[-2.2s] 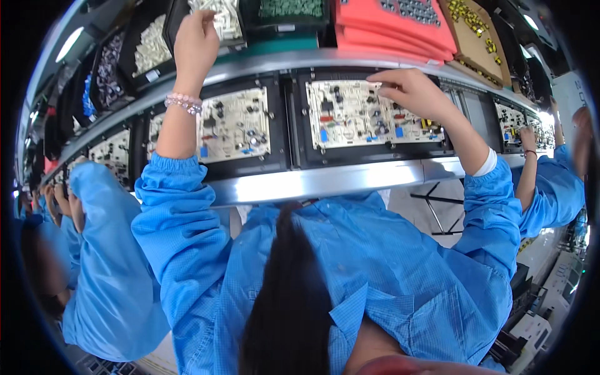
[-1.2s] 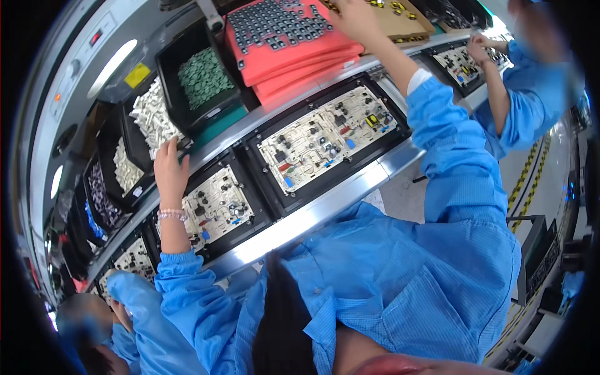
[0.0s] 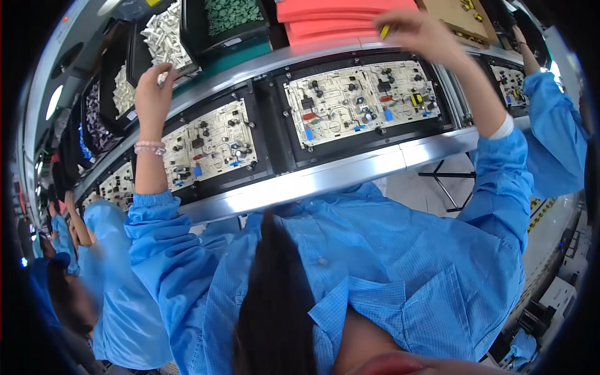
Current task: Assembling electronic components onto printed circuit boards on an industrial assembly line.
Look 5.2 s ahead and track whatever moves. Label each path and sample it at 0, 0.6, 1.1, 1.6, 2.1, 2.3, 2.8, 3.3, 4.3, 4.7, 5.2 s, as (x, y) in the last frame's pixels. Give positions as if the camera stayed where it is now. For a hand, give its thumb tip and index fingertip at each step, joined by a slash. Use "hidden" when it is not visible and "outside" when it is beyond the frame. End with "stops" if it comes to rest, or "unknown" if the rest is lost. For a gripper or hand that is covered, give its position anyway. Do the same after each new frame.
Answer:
yellow and black transformer: (385, 31) (350, 122) (346, 112) (346, 113) (346, 114) (346, 113) (344, 116) (353, 113) stops
small white connector: (163, 76) (174, 98) (177, 124) (173, 135) (173, 142) hidden hidden hidden hidden hidden hidden
left hand: (172, 72)/(169, 67) (172, 105)/(170, 93) (175, 131)/(172, 121) (171, 141)/(170, 132) (172, 146)/(169, 142) (171, 150)/(170, 150) (175, 159)/(174, 163) (188, 136)/(185, 141) (191, 134)/(188, 138) (197, 80)/(179, 61) (214, 62)/(204, 25)
right hand: (387, 43)/(376, 15) (367, 141)/(341, 116) (364, 120)/(346, 103) (370, 115)/(352, 111) (368, 116)/(354, 105) (367, 115)/(355, 105) (363, 114)/(348, 99) (334, 8)/outside (327, 2)/outside (319, 11)/outside (243, 20)/(234, 6)

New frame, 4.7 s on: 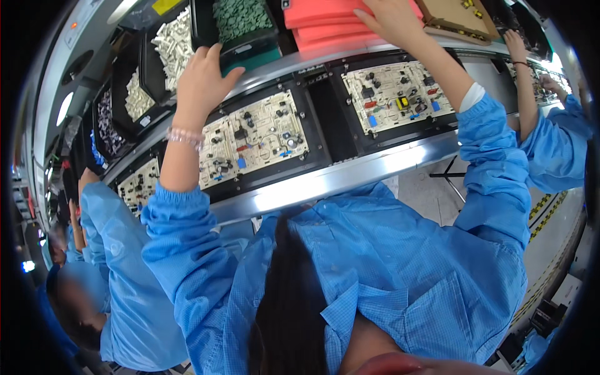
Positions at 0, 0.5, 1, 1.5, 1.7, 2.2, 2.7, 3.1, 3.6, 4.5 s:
small gray and black component: hidden (281, 14) (297, 41) (276, 96) (281, 108) hidden hidden hidden hidden hidden
small green disc component: hidden hidden hidden hidden hidden hidden (230, 162) (228, 162) (229, 164) (249, 144)
left hand: (238, 71)/(219, 51) (250, 61)/(241, 24) (237, 52)/(239, 41) (222, 55)/(227, 51) (217, 73)/(223, 63) (222, 155)/(222, 148) (222, 174)/(228, 162) (221, 176)/(227, 163) (223, 180)/(227, 166) (244, 152)/(243, 149)
right hand: (360, 12)/outside (286, 18)/(277, 4) (296, 37)/(292, 41) (277, 104)/(266, 95) (283, 113)/(270, 105) (289, 122)/(283, 124) (278, 126)/(278, 124) (278, 122)/(279, 120) (286, 121)/(286, 118) (289, 125)/(285, 121)

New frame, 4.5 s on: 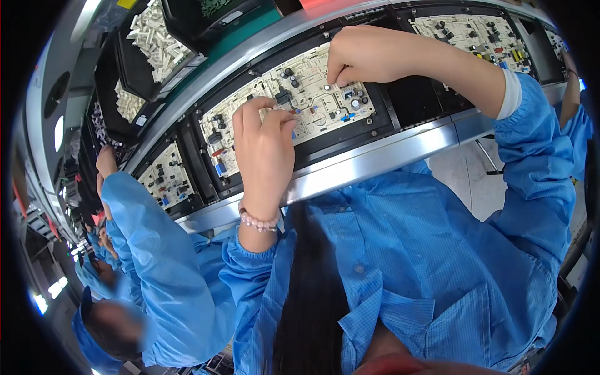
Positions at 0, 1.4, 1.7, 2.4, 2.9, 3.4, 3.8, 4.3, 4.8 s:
yellow and black transformer: hidden hidden hidden (333, 3) (314, 75) (338, 90) (334, 92) stops
small white connector: hidden hidden hidden hidden hidden hidden (156, 76) (175, 87) (193, 108)
left hand: (288, 123)/(287, 119) (217, 110)/(211, 109) (168, 74)/(164, 71) (161, 66)/(161, 62) (168, 85)/(172, 67) (167, 90)/(167, 76) (155, 82)/(152, 73) (178, 92)/(171, 85) (209, 125)/(206, 121)

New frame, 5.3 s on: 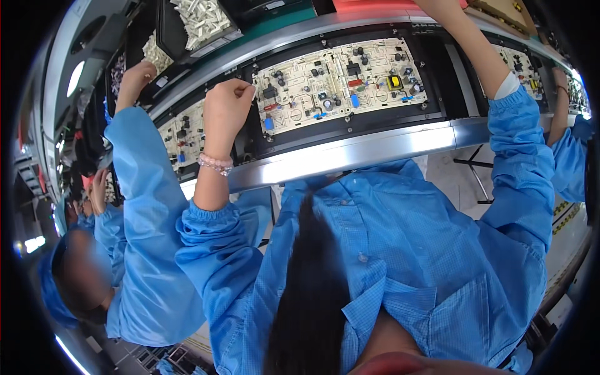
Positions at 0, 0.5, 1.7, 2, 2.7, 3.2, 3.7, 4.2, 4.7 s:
small gray and black component: hidden hidden (332, 37) (331, 51) (321, 81) hidden hidden hidden hidden
small green disc component: hidden hidden hidden hidden hidden (243, 42) (246, 53) (250, 62) (279, 104)
left hand: (251, 88)/(247, 88) (247, 84)/(241, 84) outside outside (233, 10)/outside (244, 47)/(242, 40) (245, 57)/(243, 51) (250, 67)/(251, 59) (272, 108)/(274, 103)
right hand: outside outside (340, 45)/(323, 35) (338, 56)/(319, 48) (326, 81)/(315, 77) (334, 80)/(323, 77) (336, 83)/(328, 79) (337, 87)/(326, 82) (346, 3)/outside

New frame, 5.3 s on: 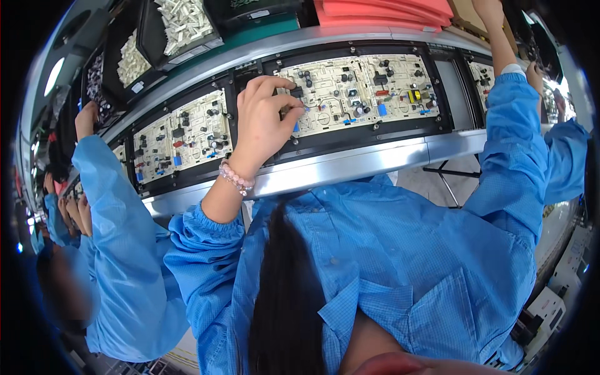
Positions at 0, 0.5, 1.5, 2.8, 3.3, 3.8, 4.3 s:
small white connector: hidden hidden hidden hidden (182, 61) (192, 67) (191, 82)
left hand: (299, 109)/(299, 106) (310, 107)/(312, 103) (227, 44)/(224, 30) (190, 50)/(187, 45) (188, 62)/(188, 51) (189, 69)/(192, 60) (189, 88)/(187, 79)
right hand: outside (499, 23)/(505, 22) outside (354, 106)/(341, 92) (354, 107)/(349, 99) (356, 106)/(351, 98) (366, 18)/(367, 8)

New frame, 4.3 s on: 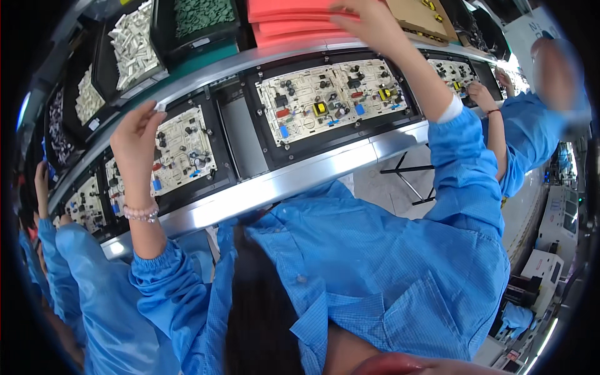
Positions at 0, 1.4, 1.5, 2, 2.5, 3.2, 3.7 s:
small white connector: (160, 106) hidden hidden (146, 135) hidden hidden hidden
small gray and black component: hidden hidden hidden hidden (196, 107) (188, 139) hidden
left hand: (159, 112)/(155, 104) (145, 148)/(141, 156) (146, 148)/(141, 155) (148, 138)/(138, 144) (196, 27)/(198, 7) (200, 58)/(201, 30) (181, 54)/(190, 37)
right hand: (333, 27)/(332, 17) (325, 11)/(322, 4) (323, 11)/(321, 5) (266, 35)/(265, 29) (198, 104)/(190, 101) (196, 131)/(184, 139) (192, 136)/(194, 136)

